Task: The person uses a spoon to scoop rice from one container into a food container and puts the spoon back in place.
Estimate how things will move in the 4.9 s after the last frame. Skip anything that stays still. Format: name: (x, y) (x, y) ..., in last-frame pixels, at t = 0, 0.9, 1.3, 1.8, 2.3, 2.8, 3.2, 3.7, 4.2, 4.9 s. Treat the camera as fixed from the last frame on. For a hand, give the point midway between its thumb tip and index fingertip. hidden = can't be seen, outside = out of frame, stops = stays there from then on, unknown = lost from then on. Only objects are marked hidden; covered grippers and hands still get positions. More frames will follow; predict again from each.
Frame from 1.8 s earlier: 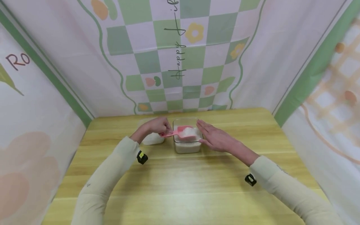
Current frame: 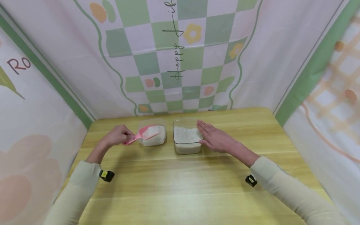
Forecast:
pink plastic scoop: (143, 133) (134, 134) (132, 134) (134, 130) (137, 127) (145, 122) (156, 120) (167, 121) (177, 123) hidden
left hand: (141, 140) (132, 140) (129, 139) (132, 135) (134, 132) (142, 128) (153, 126) (161, 126) (172, 123) (186, 126)

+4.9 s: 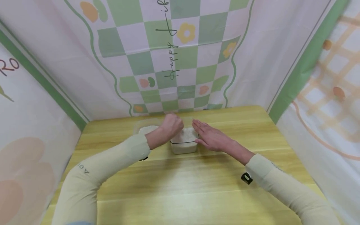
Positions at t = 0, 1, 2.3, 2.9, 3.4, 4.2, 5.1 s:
pink plastic scoop: hidden (181, 135) (181, 136) (180, 135) (177, 135) (167, 132) (142, 129)
left hand: (181, 126) (183, 135) (176, 134) (174, 136) (172, 139) (164, 139) (143, 136)

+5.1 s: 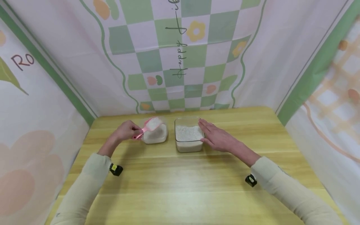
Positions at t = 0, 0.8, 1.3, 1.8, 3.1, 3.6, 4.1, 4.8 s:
pink plastic scoop: (149, 126) (151, 127) (151, 129) (151, 130) (145, 126) (148, 122) (162, 119) (189, 123)
left hand: (150, 133) (151, 135) (151, 135) (149, 134) (141, 132) (144, 130) (158, 126) (185, 125)

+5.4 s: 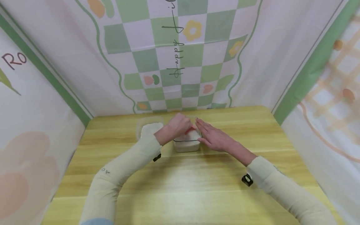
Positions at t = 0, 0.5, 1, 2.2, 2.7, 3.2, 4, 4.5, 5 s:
pink plastic scoop: (190, 130) (186, 134) (184, 135) (185, 134) (179, 129) (174, 125) (151, 123) (138, 127) (134, 127)
left hand: (193, 127) (190, 131) (185, 133) (183, 135) (175, 132) (172, 133) (152, 133) (140, 136) (137, 137)

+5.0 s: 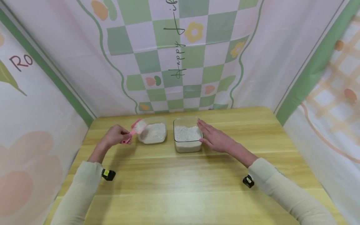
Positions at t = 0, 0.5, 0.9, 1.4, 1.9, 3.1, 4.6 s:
pink plastic scoop: (136, 128) (136, 129) (137, 129) (138, 128) (138, 127) (164, 121) (192, 131)
left hand: (138, 138) (138, 138) (139, 139) (140, 139) (139, 138) (158, 127) (198, 130)

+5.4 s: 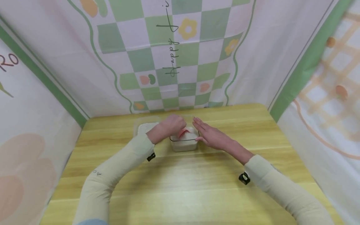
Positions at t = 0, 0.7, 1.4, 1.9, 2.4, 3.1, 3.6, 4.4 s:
pink plastic scoop: (183, 133) (180, 134) (181, 133) (178, 130) (174, 126) (168, 126) (154, 122) (136, 124)
left hand: (187, 128) (179, 134) (180, 134) (176, 133) (172, 133) (166, 133) (152, 131) (137, 133)

